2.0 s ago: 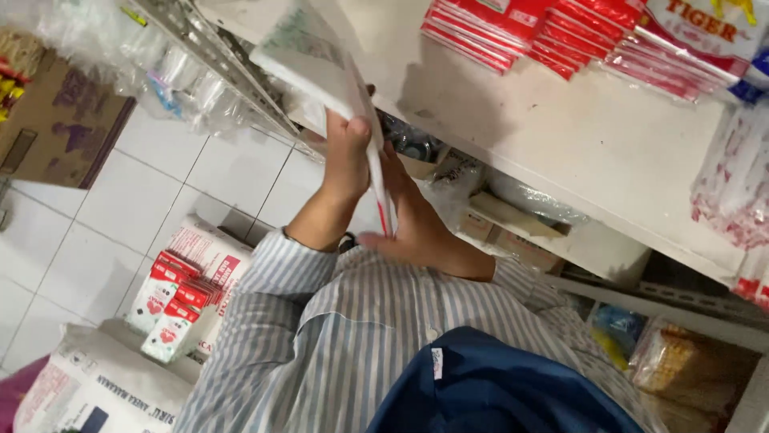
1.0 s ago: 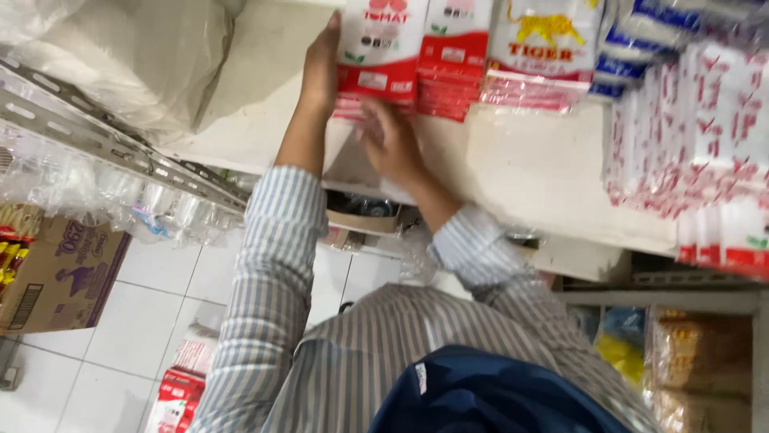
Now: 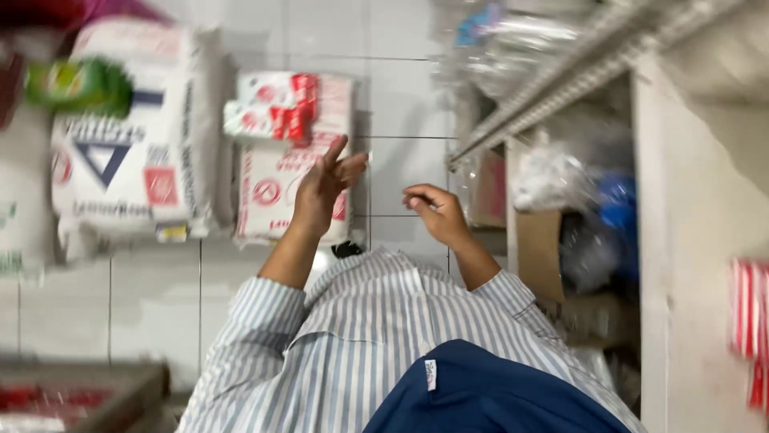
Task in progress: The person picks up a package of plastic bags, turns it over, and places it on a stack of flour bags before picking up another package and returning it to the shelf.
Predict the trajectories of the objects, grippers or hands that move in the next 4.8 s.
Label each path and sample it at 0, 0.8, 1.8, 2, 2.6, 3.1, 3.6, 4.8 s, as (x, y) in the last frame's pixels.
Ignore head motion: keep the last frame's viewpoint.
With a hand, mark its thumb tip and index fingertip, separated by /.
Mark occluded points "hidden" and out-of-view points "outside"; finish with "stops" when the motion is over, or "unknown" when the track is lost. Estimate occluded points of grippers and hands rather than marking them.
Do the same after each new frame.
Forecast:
red and white Tomat plastic bag pack: (275, 90) (275, 90) (280, 79) (271, 87) (128, 54) (287, 110) (443, 178) (655, 276)
left hand: (319, 156)/(344, 138) (217, 161)/(239, 166) (266, 159)/(270, 160) (252, 163)/(263, 162) (79, 52)/(164, 8) (239, 101)/(315, 66) (341, 156)/(396, 97) (584, 275)/(627, 244)
right hand: (412, 200)/(405, 193) (319, 126)/(318, 124) (303, 92)/(304, 93) (296, 97)/(293, 102) (199, 175)/(176, 119) (257, 124)/(267, 42) (438, 208)/(449, 176) (629, 318)/(725, 299)

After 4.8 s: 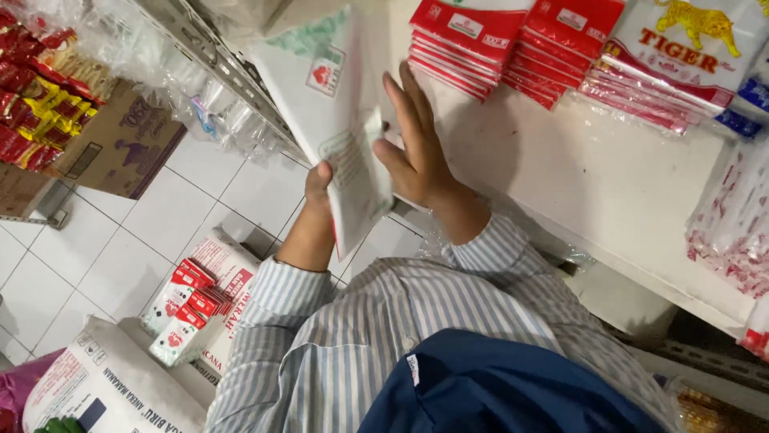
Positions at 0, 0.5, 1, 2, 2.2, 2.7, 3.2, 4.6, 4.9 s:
red and white Tomat plastic bag pack: (330, 126) outside outside (537, 37) hidden hidden hidden hidden hidden
red and white Tomat plastic bag pack: (175, 296) (175, 296) (175, 296) (175, 296) (175, 296) (175, 296) (175, 296) (107, 380) outside
left hand: (326, 167)/(366, 117) outside outside (257, 249)/(255, 228) (194, 341)/(202, 319) (183, 408)/(200, 388) (241, 352)/(261, 349) (154, 404)/(175, 353) outside/(63, 396)
right hand: (373, 154)/(385, 87) (517, 142)/(514, 103) (501, 66)/(516, 17) (345, 213)/(333, 207) (310, 239)/(299, 237) (257, 281)/(250, 278) (276, 269)/(275, 264) (195, 330)/(187, 328) (156, 383)/(113, 370)

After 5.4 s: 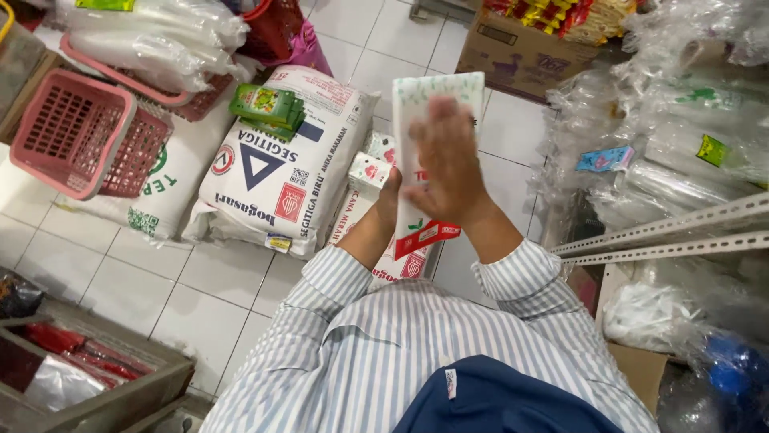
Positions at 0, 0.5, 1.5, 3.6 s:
red and white Tomat plastic bag pack: (435, 162) (528, 213) (622, 348) hidden
left hand: (387, 169)/(437, 135) (533, 260)/(542, 197) (614, 302)/(666, 328) (603, 340)/(599, 317)
right hand: (407, 181)/(424, 114) (533, 285)/(558, 237) (631, 397)/(717, 398) unknown

